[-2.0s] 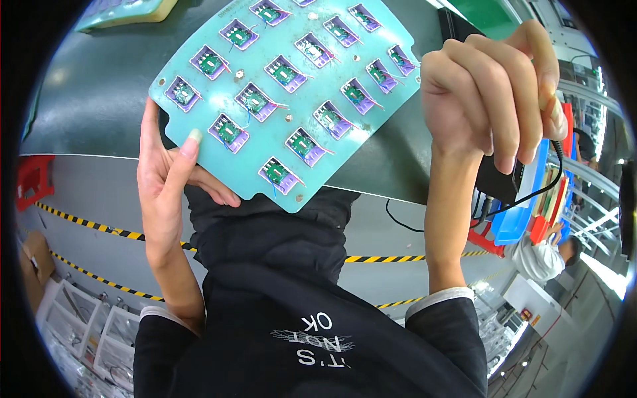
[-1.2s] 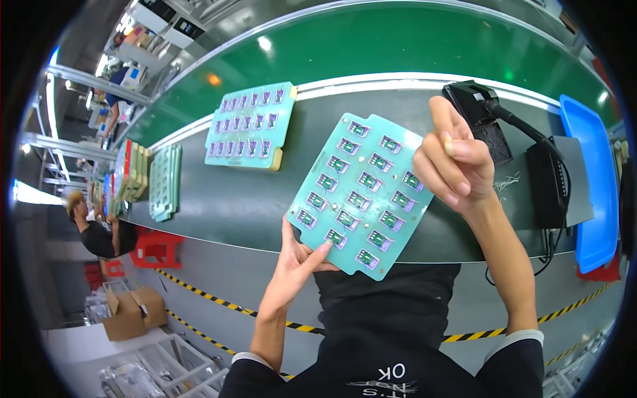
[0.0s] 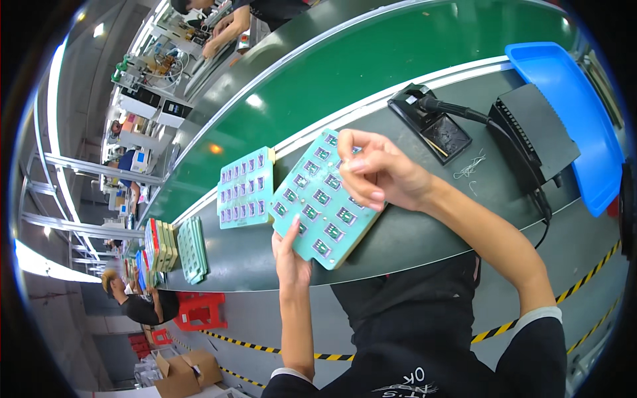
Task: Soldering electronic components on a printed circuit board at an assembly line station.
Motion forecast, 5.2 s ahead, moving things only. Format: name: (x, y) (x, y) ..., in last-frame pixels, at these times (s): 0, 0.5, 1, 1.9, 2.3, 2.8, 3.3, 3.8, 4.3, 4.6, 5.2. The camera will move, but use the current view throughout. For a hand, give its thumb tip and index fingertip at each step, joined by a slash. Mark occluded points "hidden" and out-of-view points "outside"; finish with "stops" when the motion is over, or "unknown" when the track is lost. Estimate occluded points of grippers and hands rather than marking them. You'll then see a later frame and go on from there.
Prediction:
teal slotted cover plate: (326, 196) (317, 129) (323, 68) (341, 59) (331, 50) (191, 120) (181, 251) stops
yellow tray of purple modules: (330, 201) (323, 134) (328, 72) (346, 61) stops
teal-covered fixture of circuit boards: (246, 189) (246, 189) (246, 189) (246, 189) (246, 189) (246, 189) (246, 189) (246, 189) (245, 189) (264, 192) (300, 214)
left hand: (294, 218)/(296, 203) (274, 147)/(287, 137) (309, 72)/(320, 64) (327, 72)/(347, 79) (319, 63)/(325, 64) (157, 155)/(168, 148) (173, 276)/(176, 271) (192, 271)/(200, 276) (216, 185)/(225, 187) (237, 162)/(244, 163) (270, 147)/(291, 141)
right hand: (352, 163)/(355, 168) (336, 191)/(341, 189) (328, 215)/(333, 211) (327, 224)/(335, 217) (327, 232)/(335, 226) (340, 247)/(346, 240) (341, 252)/(348, 245) (345, 249)/(352, 243) (338, 244)/(346, 239) (315, 171)/(326, 176) (269, 240)/(251, 204)

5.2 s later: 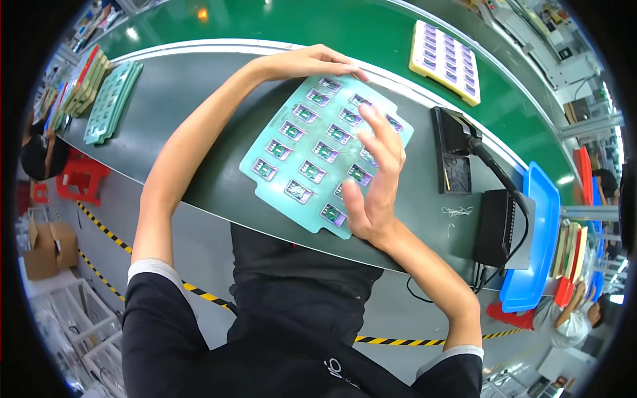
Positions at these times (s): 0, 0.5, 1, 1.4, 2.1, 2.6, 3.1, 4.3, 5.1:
teal-covered fixture of circuit boards: (326, 152) (329, 168) (338, 181) (342, 185) (330, 186) (327, 182) (327, 183) (329, 176) (328, 172)
black soldering iron: (485, 156) (485, 156) (485, 156) (485, 156) (485, 156) (485, 156) (485, 156) (489, 167) (522, 214)
left hand: (358, 74)/(367, 82) (374, 85)/(390, 98) (376, 85)/(388, 99) (379, 87)/(392, 97) (377, 89)/(387, 101) (374, 88)/(387, 99) (375, 88)/(387, 99) (371, 96)/(385, 96) (371, 93)/(385, 94)
right hand: (338, 182)/(356, 135) (276, 272)/(277, 263) (271, 292)/(286, 284) (278, 291)/(287, 284) (276, 290)/(287, 284) (279, 288)/(284, 284) (278, 289)/(285, 284) (506, 177)/(507, 174) (554, 247)/(538, 245)

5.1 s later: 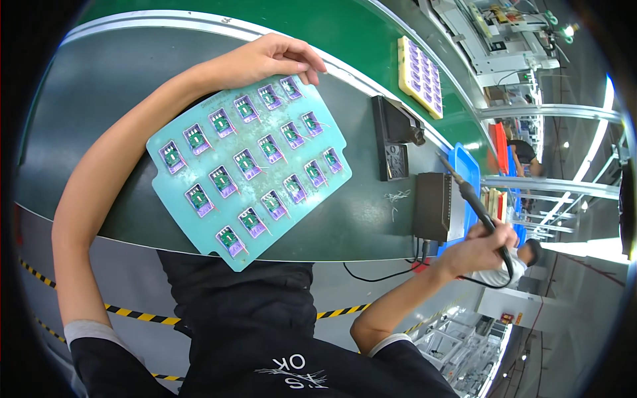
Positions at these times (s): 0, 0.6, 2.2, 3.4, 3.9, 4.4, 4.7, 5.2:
black soldering iron: (470, 195) (369, 127) (335, 112) (447, 145) (436, 145) stops
left hand: (309, 70)/(323, 73) (312, 69)/(328, 71) (309, 69)/(323, 71) (295, 64)/(321, 67) (301, 58)/(314, 62) (306, 60)/(321, 63) stops
right hand: (509, 223)/(492, 222) (454, 133)/(434, 145) (393, 114)/(390, 129) (508, 172)/(485, 171) (496, 161)/(474, 162) (492, 162)/(472, 164) stops

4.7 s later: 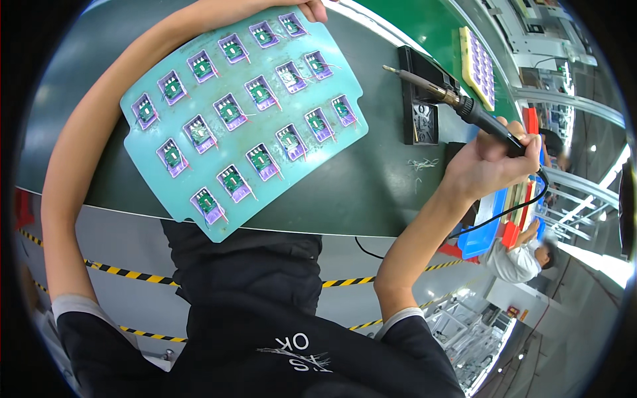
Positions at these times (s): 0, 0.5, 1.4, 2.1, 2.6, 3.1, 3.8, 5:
teal-covered fixture of circuit boards: (244, 114) (250, 118) (249, 108) (243, 105) (242, 103) (244, 102) (219, 111) (230, 110)
black soldering iron: (470, 110) (471, 109) (457, 118) (322, 192) (309, 187) (379, 170) (477, 86) (470, 88)
left hand: outside/(333, 1) outside/(338, 3) outside/(335, 0) outside outside outside outside outside
right hand: (537, 144)/(514, 142) (537, 140)/(514, 145) (541, 152)/(510, 156) (457, 228)/(423, 217) (441, 218)/(408, 206) (513, 219)/(471, 204) (540, 128)/(515, 119) (530, 118)/(506, 111)

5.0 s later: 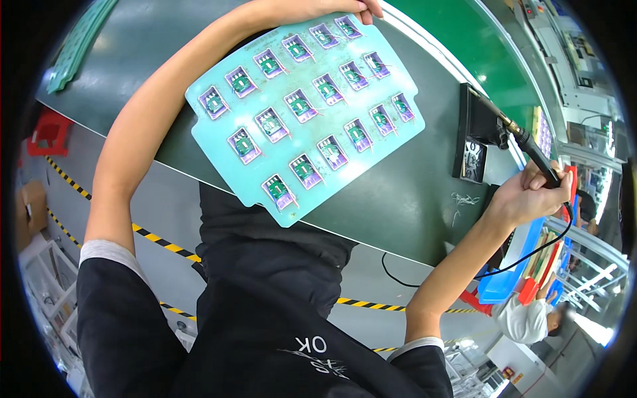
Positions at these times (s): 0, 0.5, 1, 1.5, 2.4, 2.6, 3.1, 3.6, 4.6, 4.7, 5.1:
black soldering iron: (525, 141) (522, 141) (522, 143) (524, 149) (540, 172) (549, 187) (540, 200) (534, 178) (506, 163) stops
right hand: (571, 179)/(552, 169) (570, 179)/(552, 171) (571, 182)/(554, 173) (574, 185)/(554, 180) (579, 209)/(558, 215) (583, 232)/(560, 231) (579, 245)/(558, 244) (574, 214)/(554, 208) (513, 152)/(510, 161) (512, 153)/(510, 161) (502, 166)/(504, 159)

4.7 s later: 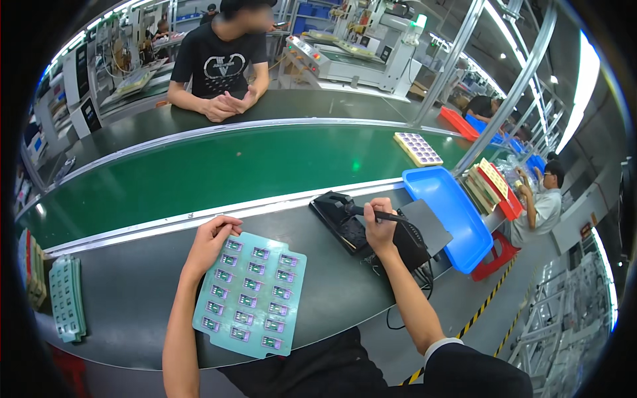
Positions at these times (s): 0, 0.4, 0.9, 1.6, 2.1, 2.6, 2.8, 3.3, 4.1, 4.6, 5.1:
teal-covered fixture of circuit boards: (251, 294) (251, 294) (253, 294) (252, 300) (260, 303) (264, 305) (265, 305) (268, 307) (272, 306) (273, 302) (267, 302)
left hand: (231, 226)/(241, 224) (231, 226)/(240, 224) (232, 226)/(242, 224) (242, 226)/(249, 214) (242, 228)/(250, 219) (240, 230)/(250, 223) (240, 231)/(250, 224) (240, 232)/(250, 226) (238, 231)/(250, 224) (238, 228)/(251, 219) (231, 227)/(243, 224)
right hand: (364, 203)/(370, 207) (370, 214)/(368, 208) (380, 231)/(386, 227) (285, 306)/(285, 297) (296, 359)/(286, 340) (298, 353)/(290, 336) (297, 353)/(291, 337) (300, 357)/(292, 340) (306, 356)/(300, 336) (309, 349)/(301, 330) (302, 348)/(299, 328)

